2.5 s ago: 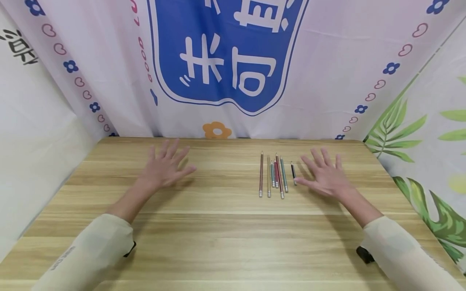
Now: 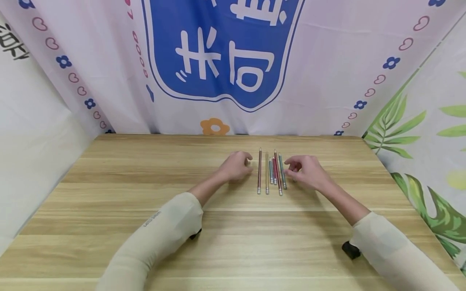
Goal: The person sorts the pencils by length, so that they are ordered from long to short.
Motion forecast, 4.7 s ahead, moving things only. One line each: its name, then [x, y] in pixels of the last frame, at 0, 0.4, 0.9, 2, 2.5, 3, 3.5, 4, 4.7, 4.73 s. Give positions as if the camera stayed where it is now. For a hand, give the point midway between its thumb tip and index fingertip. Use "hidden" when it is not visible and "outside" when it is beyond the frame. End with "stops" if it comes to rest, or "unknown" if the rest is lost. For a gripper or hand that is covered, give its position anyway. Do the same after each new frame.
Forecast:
red striped pencil: [259, 171] [259, 171] [260, 171] [248, 170] [242, 170] [239, 171] [235, 172] [229, 171] [218, 171] [217, 171]
red striped pencil: [278, 172] [278, 172] [278, 172] [278, 173] [278, 173] [278, 172] [279, 170] [274, 160] [271, 155] [271, 155]
left hand: [245, 164] [252, 161] [253, 160] [243, 165] [238, 166] [234, 166] [230, 167] [225, 168] [214, 168] [213, 168]
right hand: [279, 168] [277, 176] [274, 183] [271, 185] [272, 186] [273, 187] [274, 183] [272, 175] [267, 174] [267, 174]

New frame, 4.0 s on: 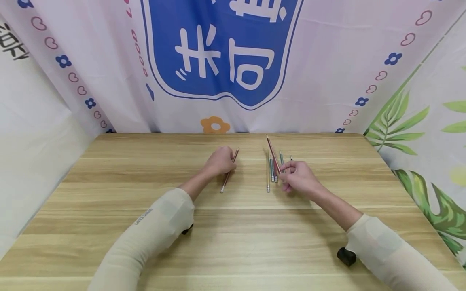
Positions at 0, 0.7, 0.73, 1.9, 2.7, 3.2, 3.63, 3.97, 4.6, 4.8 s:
red striped pencil: [230, 170] [219, 170] [218, 170] [203, 169] [186, 169] [175, 169] [166, 171] [160, 171] [153, 176] [154, 178]
red striped pencil: [275, 158] [272, 153] [272, 153] [267, 155] [268, 154] [267, 154] [262, 157] [256, 159] [247, 160] [245, 160]
left hand: [226, 166] [215, 167] [214, 167] [201, 165] [184, 164] [174, 163] [164, 164] [158, 165] [152, 171] [151, 173]
right hand: [273, 173] [268, 172] [268, 172] [262, 173] [261, 174] [260, 174] [257, 173] [252, 175] [244, 176] [243, 175]

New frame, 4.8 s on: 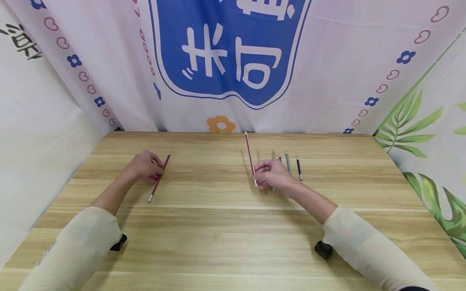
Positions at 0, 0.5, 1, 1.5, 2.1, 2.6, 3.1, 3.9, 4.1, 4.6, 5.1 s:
red striped pencil: [250, 159] [245, 159] [238, 159] [232, 159] [223, 161] [216, 162] [211, 162] [202, 162] [199, 163] [194, 166] [187, 169]
right hand: [248, 175] [243, 172] [235, 172] [229, 173] [220, 175] [212, 176] [207, 175] [199, 172] [196, 172] [191, 173] [183, 176]

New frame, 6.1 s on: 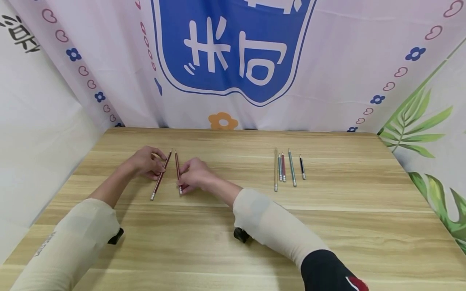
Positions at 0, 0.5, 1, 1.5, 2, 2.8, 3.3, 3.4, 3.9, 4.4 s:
right hand: [172, 180] [170, 183] [169, 185] [168, 186] [166, 181] [165, 181] [171, 176] [174, 175] [184, 174] [193, 171]

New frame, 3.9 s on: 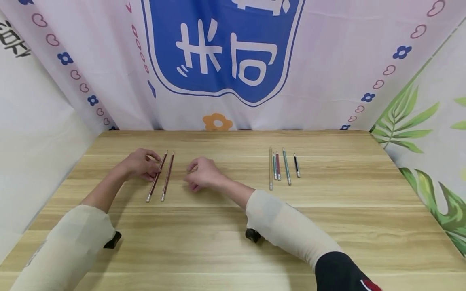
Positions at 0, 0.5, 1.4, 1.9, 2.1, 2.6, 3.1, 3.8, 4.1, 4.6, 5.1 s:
left hand: [155, 166] [158, 160] [186, 159] [198, 161] [203, 161] [215, 162] [227, 161] [245, 163] [251, 164] [257, 164] [263, 162]
right hand: [179, 175] [188, 172] [211, 167] [223, 165] [227, 164] [239, 163] [251, 160] [265, 158] [270, 157] [276, 156] [279, 156]

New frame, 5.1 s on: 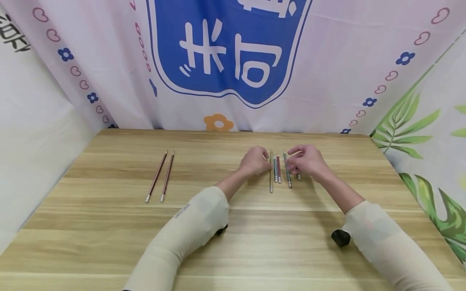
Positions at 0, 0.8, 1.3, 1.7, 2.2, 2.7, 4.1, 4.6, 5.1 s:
yellow pencil: [271, 171] [263, 169] [260, 169] [256, 170] [251, 169] [246, 168] [232, 165] [226, 166] [218, 166]
left hand: [264, 164] [258, 165] [254, 167] [250, 167] [248, 165] [244, 162] [229, 157] [223, 157] [216, 158]
right hand: [281, 158] [282, 160] [282, 160] [279, 162] [280, 165] [282, 165] [282, 159] [278, 160] [271, 163]

